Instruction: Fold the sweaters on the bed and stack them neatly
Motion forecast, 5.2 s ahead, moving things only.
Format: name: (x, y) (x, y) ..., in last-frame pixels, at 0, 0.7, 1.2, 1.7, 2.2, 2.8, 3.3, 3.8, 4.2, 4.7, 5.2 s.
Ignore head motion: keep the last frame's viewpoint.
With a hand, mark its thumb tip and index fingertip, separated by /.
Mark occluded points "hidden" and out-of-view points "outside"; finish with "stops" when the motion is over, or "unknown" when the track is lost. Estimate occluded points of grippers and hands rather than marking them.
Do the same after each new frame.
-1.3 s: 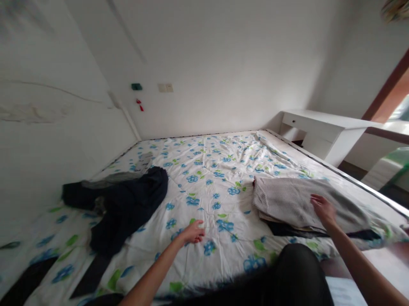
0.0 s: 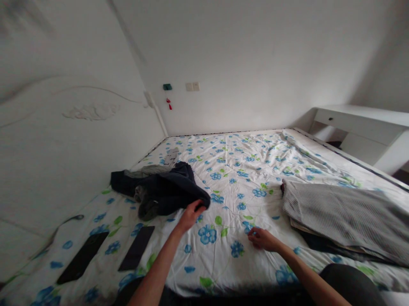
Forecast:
navy cable-knit sweater: (174, 189) (228, 214) (223, 205) (219, 203) (217, 201) (218, 211) (228, 232) (228, 225) (237, 229) (208, 198) (219, 230)
left hand: (207, 206)/(208, 205) (218, 227)/(224, 218) (205, 232)/(211, 214) (216, 211)/(217, 221) (203, 219)/(206, 217) (196, 236)/(203, 229) (203, 213)/(210, 214) (222, 235)/(221, 235) (221, 225)/(217, 213) (162, 177)/(164, 172) (188, 264)/(191, 255)
right hand: (246, 239)/(249, 239) (284, 201)/(281, 205) (264, 218)/(262, 203) (253, 217)/(250, 220) (268, 205)/(264, 206) (263, 227)/(261, 227) (242, 298)/(242, 297) (217, 238)/(209, 231) (219, 201)/(214, 196) (246, 169)/(253, 169) (261, 253)/(254, 242)

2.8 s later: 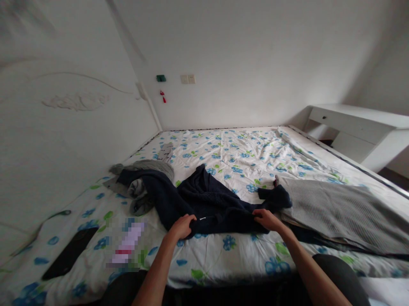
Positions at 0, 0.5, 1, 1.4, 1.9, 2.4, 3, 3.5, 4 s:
navy cable-knit sweater: (211, 207) (220, 228) (220, 220) (228, 224) (199, 194) (211, 225) (198, 201) (211, 202) (227, 203)
left hand: (188, 232)/(195, 224) (196, 209)/(202, 210) (214, 230)/(213, 230) (213, 220)/(209, 209) (151, 173)/(154, 168) (179, 260)/(183, 251) (139, 189)/(142, 182) unknown
right hand: (254, 222)/(252, 222) (231, 290)/(231, 289) (209, 233)/(201, 226) (211, 197)/(206, 192) (238, 165)/(245, 165) (251, 247)/(245, 236) (260, 174)/(255, 171) unknown

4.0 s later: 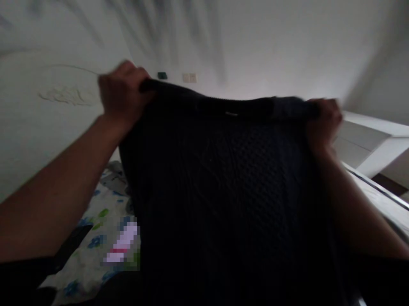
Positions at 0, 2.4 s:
navy cable-knit sweater: (227, 204) (222, 228)
left hand: (134, 80)/(133, 94) (165, 249)/(169, 241)
right hand: (308, 114)/(304, 109) (276, 259)/(282, 255)

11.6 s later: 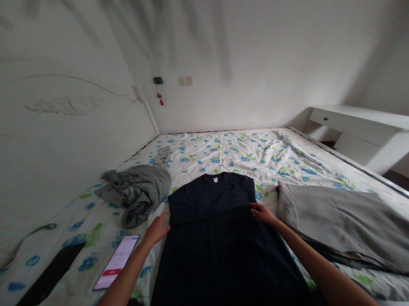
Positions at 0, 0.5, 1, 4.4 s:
navy cable-knit sweater: (219, 238) (219, 236) (220, 235) (219, 227)
left hand: (170, 226)/(171, 213) (171, 217)/(172, 214) unknown
right hand: (249, 210)/(248, 206) (244, 206)/(244, 206) (260, 208)/(257, 208) (252, 177)/(253, 179)

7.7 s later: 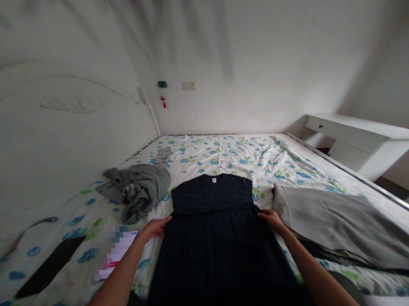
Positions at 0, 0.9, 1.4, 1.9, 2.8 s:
navy cable-knit sweater: (217, 236) (218, 228) (218, 224) (217, 246) (218, 250)

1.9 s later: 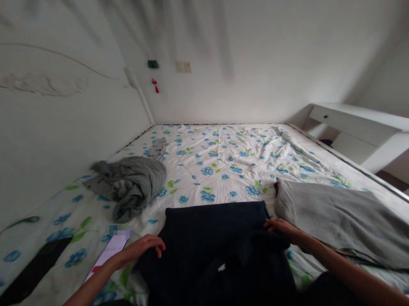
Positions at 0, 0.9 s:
left hand: (162, 241)/(161, 252) (172, 227)/(168, 226)

